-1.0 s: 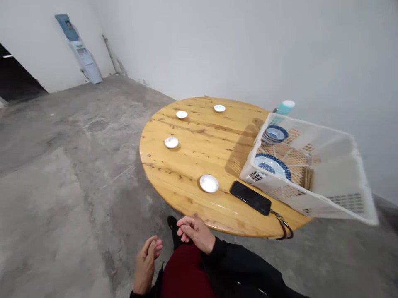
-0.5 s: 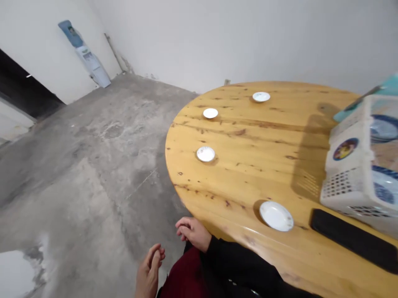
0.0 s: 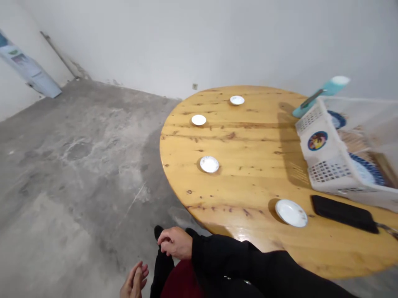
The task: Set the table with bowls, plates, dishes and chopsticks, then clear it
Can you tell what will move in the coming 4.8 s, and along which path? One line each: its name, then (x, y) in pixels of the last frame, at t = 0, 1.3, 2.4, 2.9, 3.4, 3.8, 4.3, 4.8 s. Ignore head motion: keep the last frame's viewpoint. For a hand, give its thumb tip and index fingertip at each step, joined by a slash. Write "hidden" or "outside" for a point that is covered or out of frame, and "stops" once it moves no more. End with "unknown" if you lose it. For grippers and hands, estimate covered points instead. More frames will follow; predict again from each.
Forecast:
small white dish: (237, 100) (237, 100) (237, 100) (237, 100) (244, 97) (235, 99) (201, 121) (203, 122)
right hand: (165, 247)/(158, 248) (131, 129)/(130, 128) (163, 101)/(163, 102) (179, 99)/(178, 108) (185, 98)/(182, 104) (193, 102)/(192, 106) (200, 115)/(201, 121) (202, 118)/(204, 123)

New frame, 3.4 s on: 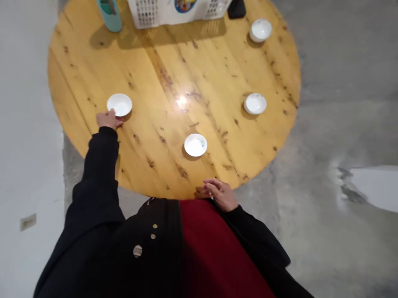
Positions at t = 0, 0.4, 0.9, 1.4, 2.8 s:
small white dish: (119, 105) (141, 111) (196, 145) (193, 143) (279, 198)
small white dish: (195, 145) (195, 145) (196, 147) (192, 145) (278, 200)
left hand: (114, 109)/(117, 114) (134, 115)/(136, 117) (190, 142)/(188, 143) (188, 139)/(183, 135) (287, 197)/(284, 200)
right hand: (205, 183)/(204, 184) (209, 161)/(205, 162) (209, 143)/(208, 141) (206, 140)/(205, 137) (305, 204)/(296, 201)

